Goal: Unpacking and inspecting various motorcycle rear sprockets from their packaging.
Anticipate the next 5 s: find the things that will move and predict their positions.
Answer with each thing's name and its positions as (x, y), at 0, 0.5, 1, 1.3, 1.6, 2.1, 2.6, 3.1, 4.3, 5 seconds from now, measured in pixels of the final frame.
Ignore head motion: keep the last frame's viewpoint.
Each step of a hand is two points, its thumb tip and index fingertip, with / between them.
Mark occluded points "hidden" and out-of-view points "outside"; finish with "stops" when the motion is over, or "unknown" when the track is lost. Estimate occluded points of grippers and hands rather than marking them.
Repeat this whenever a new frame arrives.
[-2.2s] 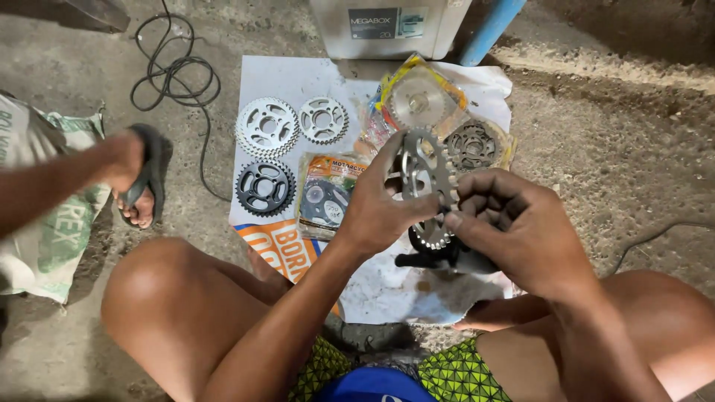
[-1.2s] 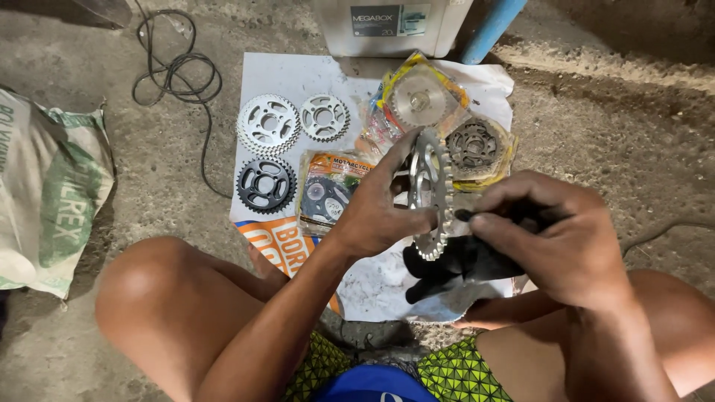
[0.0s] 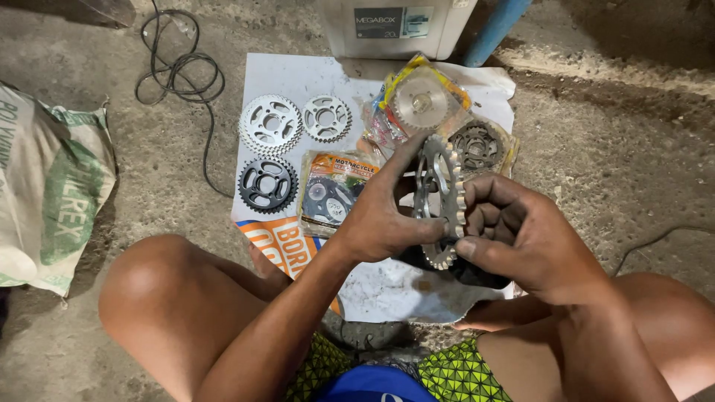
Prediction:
silver sprocket: (440, 201) (435, 198) (429, 194) (427, 192) (427, 192) (427, 190) (423, 185) (429, 195) stops
black cloth: (467, 268) (467, 259) (480, 196) (450, 260) (450, 268) (476, 249) (447, 268) (475, 262) (448, 270) (471, 263)
left hand: (435, 233)/(429, 136) (435, 228)/(421, 136) (432, 217)/(417, 137) (432, 222)/(414, 132) (434, 221)/(407, 129) (432, 218)/(406, 126) (435, 220)/(401, 117) (432, 240)/(413, 124) (436, 219)/(407, 120) (444, 239)/(413, 123)
right hand: (467, 255)/(460, 209) (478, 230)/(480, 218) (461, 223)/(459, 208) (463, 224)/(467, 195) (462, 223)/(466, 216) (467, 227)/(465, 211) (465, 230)/(463, 214) (491, 238)/(491, 225) (471, 235)/(454, 211) (476, 237)/(473, 226)

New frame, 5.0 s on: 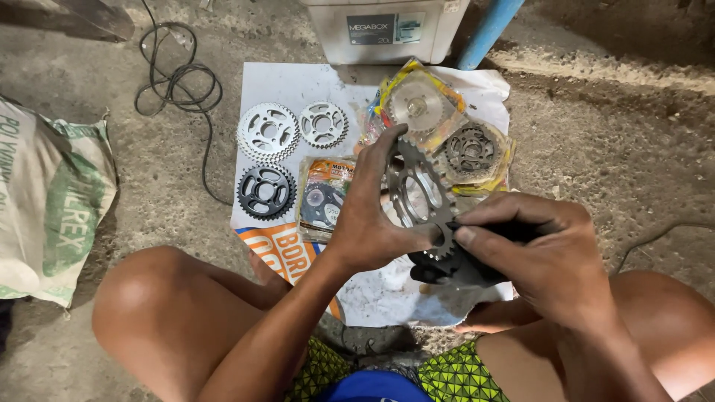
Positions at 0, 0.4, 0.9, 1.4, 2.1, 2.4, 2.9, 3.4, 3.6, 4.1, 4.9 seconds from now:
silver sprocket: (420, 197) (424, 200) (420, 200) (422, 206) (424, 215) (428, 211) (426, 199) (409, 192) (409, 197) (399, 192) (398, 195)
black cloth: (464, 264) (458, 274) (453, 269) (468, 266) (477, 261) (461, 279) (444, 270) (419, 267) (418, 276) (408, 273) (408, 289)
left hand: (437, 241)/(402, 128) (436, 237)/(408, 132) (430, 236)/(409, 130) (435, 246)/(409, 131) (421, 256)/(418, 137) (427, 254)/(415, 135) (431, 243)/(409, 129) (383, 155)/(398, 176) (389, 151)/(403, 169) (382, 149)/(396, 172) (373, 152)/(389, 155)
right hand: (468, 238)/(465, 227) (470, 244)/(453, 206) (469, 238)/(458, 216) (471, 233)/(473, 216) (473, 241)/(468, 221) (469, 249)/(457, 207) (466, 231)/(428, 211) (432, 241)/(399, 218) (429, 243)/(393, 228) (428, 239)/(412, 212) (422, 244)/(415, 198)

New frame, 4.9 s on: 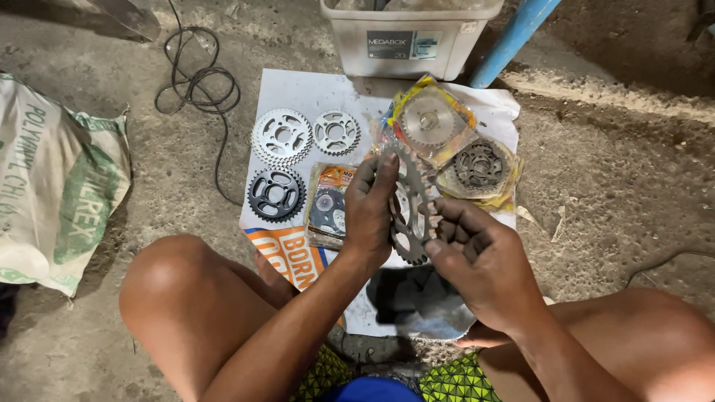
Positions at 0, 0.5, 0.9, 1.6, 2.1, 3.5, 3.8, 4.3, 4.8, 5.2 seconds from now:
silver sprocket: (411, 204) (411, 212) (394, 204) (402, 215) (407, 220) (402, 224) (390, 225) (448, 235) (484, 258) (470, 258)
black cloth: (416, 297) (426, 292) (440, 274) (424, 242) (446, 222) (424, 240) (419, 276) (438, 286) (483, 304) (452, 293)
translucent plastic bag with red label: hidden hidden hidden hidden hidden hidden (460, 250) (460, 250) (436, 234) (441, 233)
left hand: (390, 161)/(405, 165) (398, 168)/(412, 169) (404, 179)/(432, 175) (398, 177)/(434, 184) (397, 176)/(434, 190) (381, 160)/(419, 182) (373, 170)/(394, 189) (416, 189)/(420, 197) (418, 227)/(409, 217) (415, 214)/(416, 211)
right hand: (432, 254)/(428, 208) (433, 268)/(411, 257) (475, 210)/(462, 193) (408, 223)/(411, 206) (440, 200)/(435, 193) (408, 233)/(409, 225) (394, 282)/(403, 245) (462, 260)/(471, 266) (500, 272)/(502, 285) (476, 266)/(477, 275)

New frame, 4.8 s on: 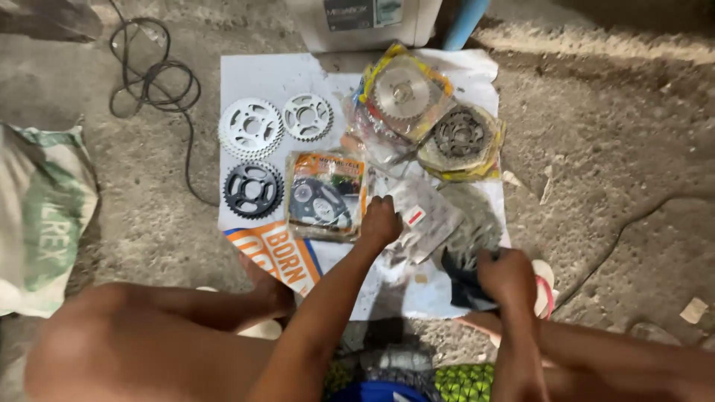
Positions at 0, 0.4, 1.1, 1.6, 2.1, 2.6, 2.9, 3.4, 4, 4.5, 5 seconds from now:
silver sprocket: (467, 237) (451, 239) (470, 140) (440, 192) (446, 180) (427, 186) (411, 207) (431, 200) (448, 212) (428, 240) (454, 199)
black cloth: (469, 284) (436, 277) (456, 228) (443, 269) (435, 257) (427, 263) (407, 272) (419, 279) (432, 273) (430, 291) (477, 243)
translucent plastic bag with red label: (416, 218) (420, 215) (377, 193) (321, 242) (311, 207) (328, 170) (295, 176) (369, 160) (432, 187) (401, 288) (433, 298)
left hand: (398, 210)/(389, 200) (394, 197)/(396, 194) (374, 160)/(360, 168) (379, 206)/(380, 198) (380, 199)/(389, 191) (381, 185)/(368, 156) (380, 191)/(377, 176) (381, 197)/(380, 180) (420, 208)/(427, 186) (410, 227)/(422, 221) (376, 167)/(379, 170)
right hand: (483, 250)/(487, 261) (457, 248)/(461, 256) (510, 171)/(500, 173) (469, 207)/(471, 234) (475, 195)/(465, 220) (447, 221)/(440, 232) (426, 237)/(427, 234) (442, 209)/(448, 234) (472, 195)/(476, 232) (435, 245)/(448, 257) (515, 207)/(515, 142)

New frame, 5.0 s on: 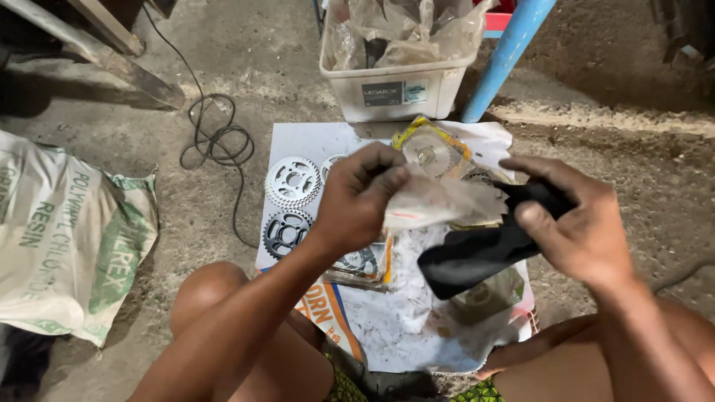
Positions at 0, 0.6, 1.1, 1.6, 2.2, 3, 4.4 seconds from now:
silver sprocket: (464, 203) (433, 221) (427, 196) (404, 180) (435, 221) (404, 196) (414, 212)
black cloth: (486, 246) (464, 266) (539, 181) (436, 184) (479, 189) (455, 227) (465, 196)
translucent plastic bag with red label: (438, 203) (433, 193) (423, 175) (395, 158) (424, 205) (390, 176) (418, 190)
left hand: (403, 179)/(405, 181) (363, 140)/(377, 130) (392, 188)/(398, 187) (394, 208)/(397, 199) (405, 226)/(405, 224) (373, 204)/(374, 199) (409, 219)/(407, 206)
right hand: (514, 214)/(511, 165) (490, 197)/(485, 209) (611, 111)/(583, 161) (422, 224)/(431, 186) (457, 189)/(466, 209) (475, 203)/(448, 211) (463, 178)/(461, 200)

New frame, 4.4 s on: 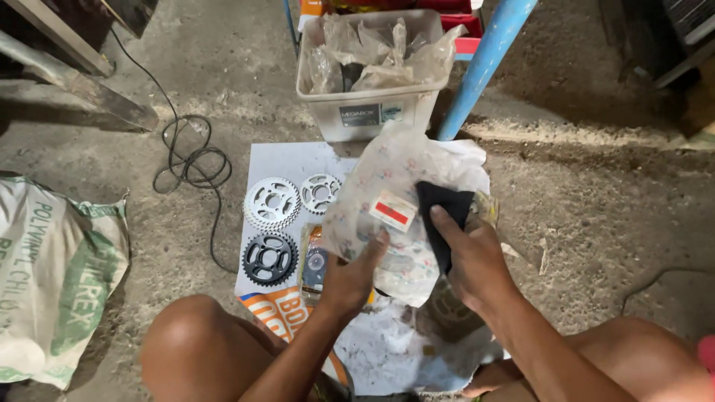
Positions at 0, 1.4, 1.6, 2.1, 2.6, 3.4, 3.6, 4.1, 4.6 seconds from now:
silver sprocket: (393, 232) (369, 208) (383, 204) (389, 192) (386, 217) (374, 199) (372, 196) (354, 190) (366, 200)
black cloth: (442, 214) (417, 246) (432, 250) (426, 264) (452, 228) (432, 245) (397, 266) (403, 296) (454, 210)
translucent plastic bag with red label: (397, 210) (374, 175) (376, 176) (380, 172) (373, 209) (366, 191) (368, 188) (344, 188) (350, 194)
left hand: (388, 241)/(387, 227) (385, 198)/(369, 203) (385, 212)/(370, 197) (378, 221)/(373, 206) (367, 209)/(363, 204) (352, 209)/(349, 196) (353, 207)/(355, 200) (330, 200)/(323, 189) (336, 212)/(334, 198)
right hand: (440, 197)/(438, 218) (421, 242)/(414, 235) (431, 230)/(427, 226) (423, 248)/(423, 238) (440, 214)/(444, 219) (424, 227)/(431, 243) (392, 264)/(397, 270) (408, 261)/(415, 275) (516, 185)/(455, 177)

